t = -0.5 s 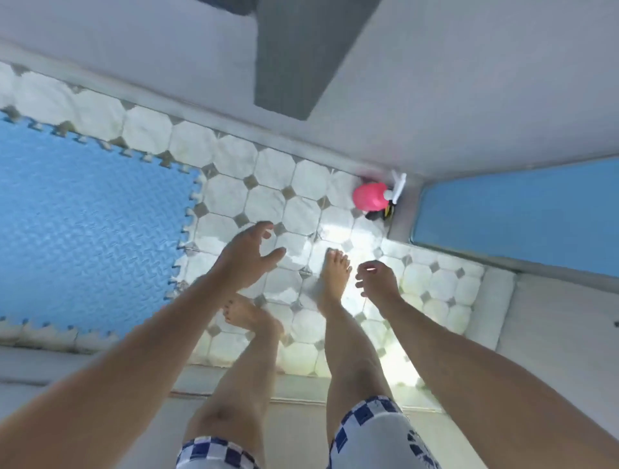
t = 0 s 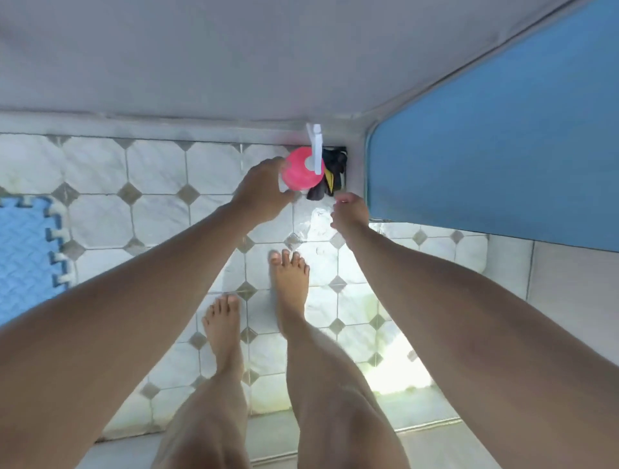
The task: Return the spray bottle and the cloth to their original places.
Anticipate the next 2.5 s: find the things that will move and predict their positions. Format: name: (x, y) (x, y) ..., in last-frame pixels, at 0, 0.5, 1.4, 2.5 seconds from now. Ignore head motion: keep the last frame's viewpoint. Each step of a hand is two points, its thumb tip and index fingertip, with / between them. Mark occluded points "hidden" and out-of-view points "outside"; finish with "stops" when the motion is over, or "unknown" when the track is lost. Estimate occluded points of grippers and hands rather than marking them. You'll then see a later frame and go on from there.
black and yellow cloth: (331, 172) (329, 174) hidden outside
left hand: (295, 194)/(286, 168) (313, 174)/(307, 161) unknown
right hand: (343, 220)/(323, 230) (320, 185)/(330, 184) unknown

